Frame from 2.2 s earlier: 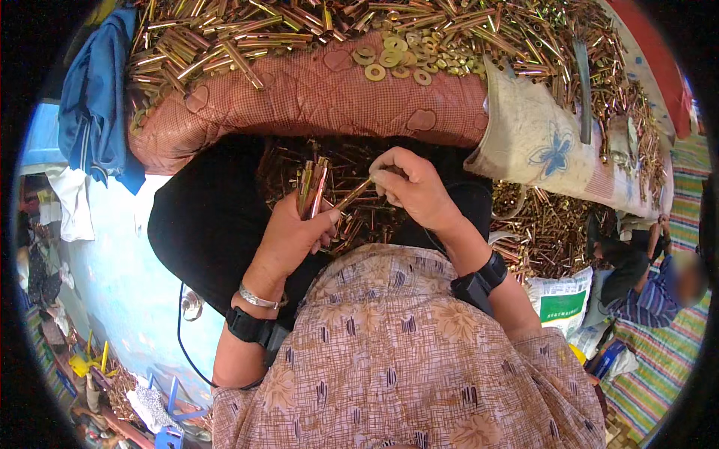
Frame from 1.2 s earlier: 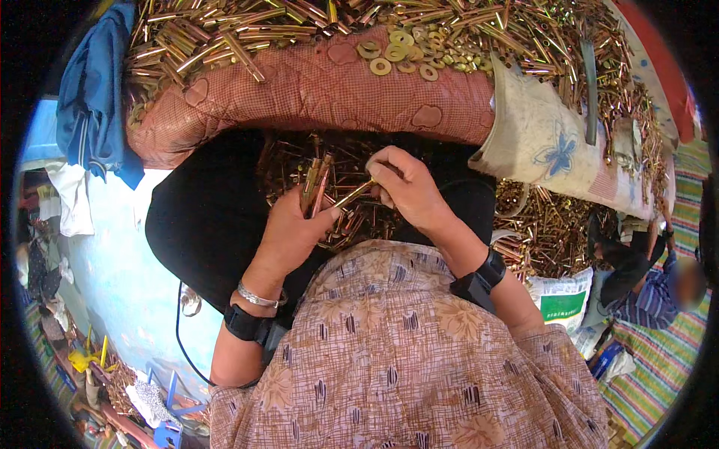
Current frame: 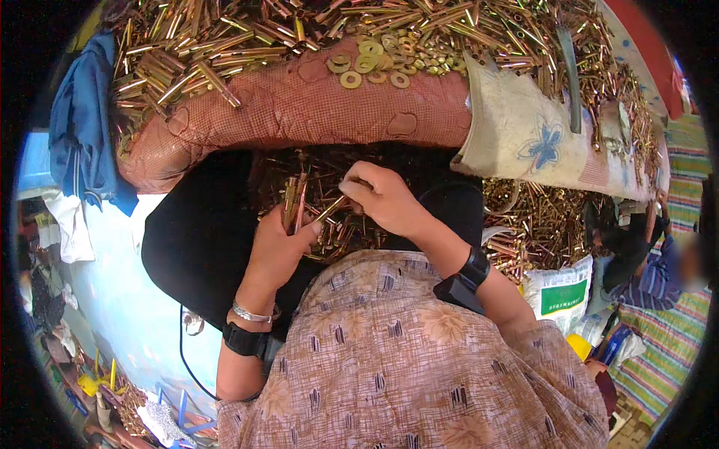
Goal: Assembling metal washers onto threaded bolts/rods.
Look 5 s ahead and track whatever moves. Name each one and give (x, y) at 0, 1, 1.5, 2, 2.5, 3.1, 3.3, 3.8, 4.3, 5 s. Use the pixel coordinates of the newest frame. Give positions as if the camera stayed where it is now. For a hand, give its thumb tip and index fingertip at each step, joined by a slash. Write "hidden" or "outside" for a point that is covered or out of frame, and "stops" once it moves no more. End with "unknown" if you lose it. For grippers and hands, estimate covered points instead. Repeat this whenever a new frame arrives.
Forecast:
bunch of brass sleeve bolts: (293, 203) (268, 193) (300, 195) (315, 196) (317, 198) (315, 200) (317, 198) (318, 200) (320, 204) (323, 204)
left hand: (317, 226)/(308, 227) (293, 205)/(287, 202) (321, 215)/(325, 205) (328, 221)/(321, 209) (329, 222)/(322, 213) (327, 222)/(322, 215) (326, 221)/(322, 214) (328, 223)/(323, 214) (330, 224)/(326, 218) (329, 227)/(325, 220)
right hand: (343, 186)/(346, 189) (436, 84)/(443, 75) (422, 100)/(428, 91) (366, 162)/(353, 159) (359, 176)/(352, 163) (362, 178)/(355, 169) (361, 180)/(353, 170) (360, 178)/(353, 171) (354, 181)/(356, 177) (352, 175)/(353, 177)

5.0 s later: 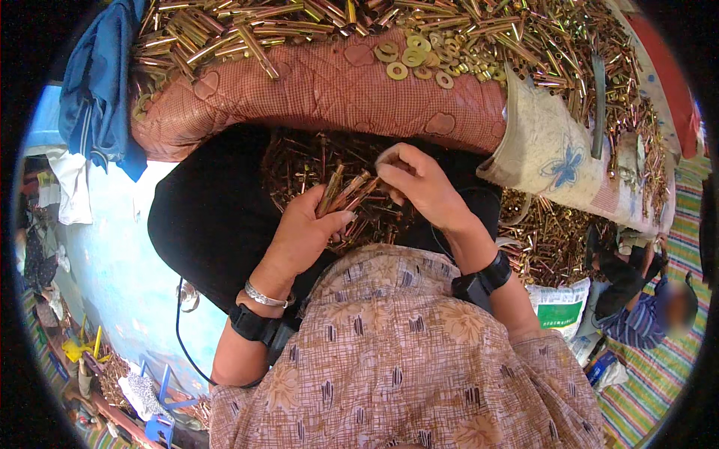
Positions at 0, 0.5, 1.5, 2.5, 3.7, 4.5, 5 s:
bunch of brass sleeve bolts: (346, 192) (347, 194) (346, 193) (317, 183) (344, 188) (339, 190) (338, 188)
left hand: (350, 216)/(346, 209) (350, 216)/(343, 210) (344, 214)/(337, 204) (324, 204)/(318, 195) (352, 203)/(353, 202) (355, 207)/(348, 208) (351, 211)/(344, 207)
right hand: (381, 166)/(381, 168) (379, 169)/(381, 179) (377, 165)/(377, 179) (397, 139)/(403, 142) (393, 160)/(387, 150) (381, 169)/(382, 170) (380, 169)/(382, 179)

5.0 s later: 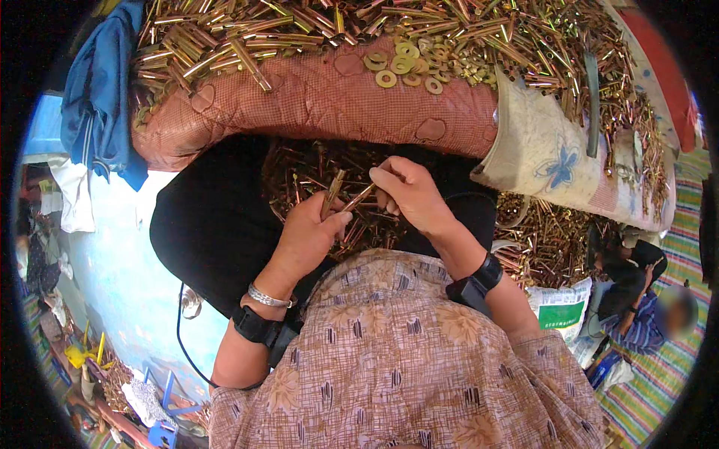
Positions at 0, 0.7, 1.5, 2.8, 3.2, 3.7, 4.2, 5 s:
bunch of brass sleeve bolts: (335, 195) (334, 195) (334, 194) (346, 184) (359, 191) (363, 195) (362, 200) (366, 200)
left hand: (348, 218)/(341, 214) (345, 218)/(340, 215) (346, 216)/(339, 214) (346, 199)/(355, 199) (354, 207)/(366, 208) (355, 212)/(367, 215) (357, 216)/(358, 214) (362, 215)/(361, 211)
right hand: (375, 176)/(377, 186) (379, 172)/(376, 180) (372, 180)/(375, 181) (406, 147)/(406, 138) (378, 175)/(374, 165) (381, 181)/(378, 173) (372, 181)/(375, 184) (380, 181)/(384, 182)

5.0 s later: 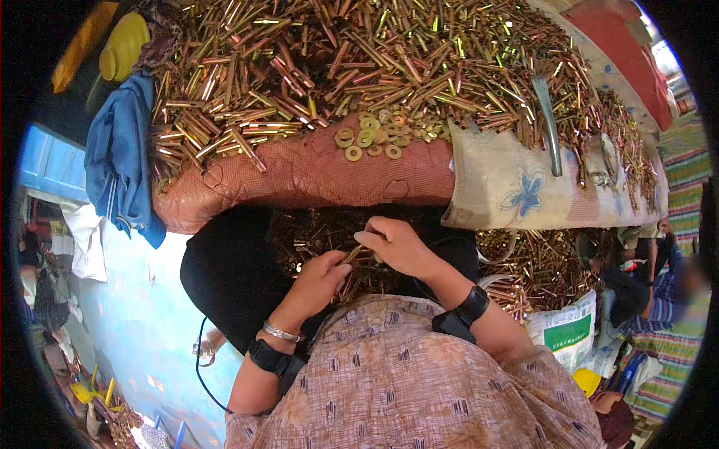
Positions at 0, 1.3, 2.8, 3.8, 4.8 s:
bunch of brass sleeve bolts: hidden hidden hidden (376, 117) (376, 147)
left hand: (349, 267)/(349, 264) (402, 119)/(397, 103) (444, 110)/(448, 95) (377, 133)/(368, 126) (377, 166)/(382, 166)
right hand: (360, 238)/(365, 238) (433, 160)/(430, 146) (436, 158)/(436, 140) (431, 151)/(428, 136) (430, 156)/(423, 136)

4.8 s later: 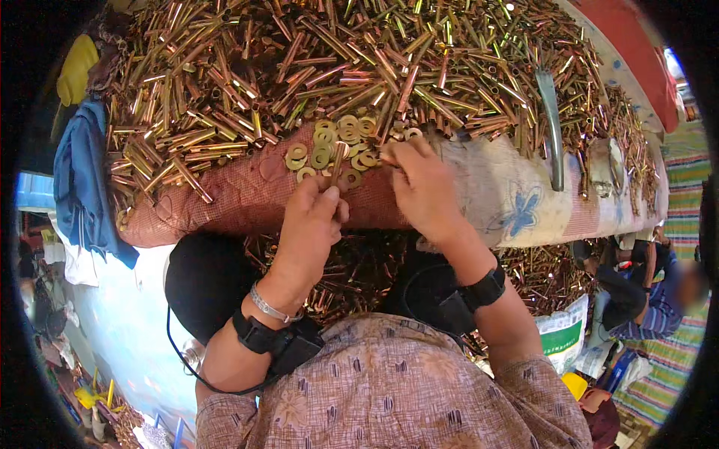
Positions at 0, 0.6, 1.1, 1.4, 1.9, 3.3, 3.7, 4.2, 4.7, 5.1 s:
bunch of brass sleeve bolts: (337, 165) (357, 180) (357, 173) (372, 186) (380, 188) (337, 178) (329, 171) (332, 177) (334, 180) (340, 181)
long threaded bolt: hidden hidden hidden hidden hidden hidden (340, 156) (355, 163) (363, 167) (371, 155)
flat brass washer: hidden hidden (387, 176) (375, 183) (372, 199) hidden hidden hidden hidden hidden
flat brass washer: hidden hidden hidden hidden hidden hidden hidden hidden (372, 140) (363, 182)
brass sleeve tube: hidden hidden hidden (418, 147) (400, 165) hidden hidden hidden hidden hidden
left hand: (338, 189)/(344, 187) (349, 201)/(360, 203) (348, 197)/(358, 200) (357, 206)/(366, 210) (364, 199)/(373, 205) (352, 188)/(359, 190) (345, 187)/(352, 190) (346, 196)/(350, 198) (351, 201)/(353, 200) (354, 201)/(356, 204)
right hand: (404, 170)/(396, 147) (383, 164)/(385, 158) (387, 185)/(389, 176) (429, 136)/(418, 128) (401, 157)/(388, 153) (385, 150)/(385, 131) (373, 201)/(367, 184) (385, 165)/(388, 161) (389, 149)/(393, 148) (423, 120)/(412, 112)

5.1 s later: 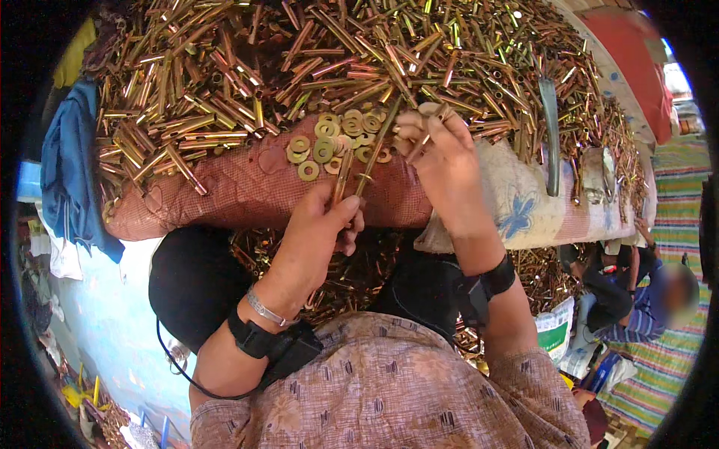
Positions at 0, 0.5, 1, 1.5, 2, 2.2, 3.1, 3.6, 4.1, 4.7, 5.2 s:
bunch of brass sleeve bolts: (343, 176) (352, 185) (359, 180) (339, 173) (332, 176) (329, 176) (343, 175) stops
long threaded bolt: (376, 152) (376, 186) (381, 189) hidden hidden hidden hidden hidden hidden hidden hidden
long threaded bolt: hidden hidden hidden hidden (361, 166) (356, 164) (377, 168) (378, 170) (373, 164) (380, 171) (384, 182)
brass sleeve tube: (425, 138) (407, 143) (391, 168) hidden hidden hidden hidden hidden hidden hidden hidden
brass sleeve tube: hidden hidden hidden hidden hidden hidden hidden hidden (414, 132) (415, 125) (407, 148)
left hand: (357, 198)/(358, 201) (362, 207)/(361, 211) (367, 196)/(372, 202) (359, 201)/(358, 198) (358, 197)/(355, 191) (355, 198)/(350, 187) (365, 205)/(361, 195) (370, 206)/(364, 191) (366, 205)/(360, 193) (367, 208)/(363, 194) (369, 206)/(367, 193)
right hand: (431, 120)/(421, 111) (428, 117)/(416, 114) (382, 177)/(371, 179) (390, 156)/(388, 145) (390, 167)/(389, 156) (377, 160)/(377, 150) (391, 166)/(391, 157) (415, 109)/(414, 97) (422, 139)/(424, 127) (430, 113)/(423, 112) (418, 129)/(408, 124)

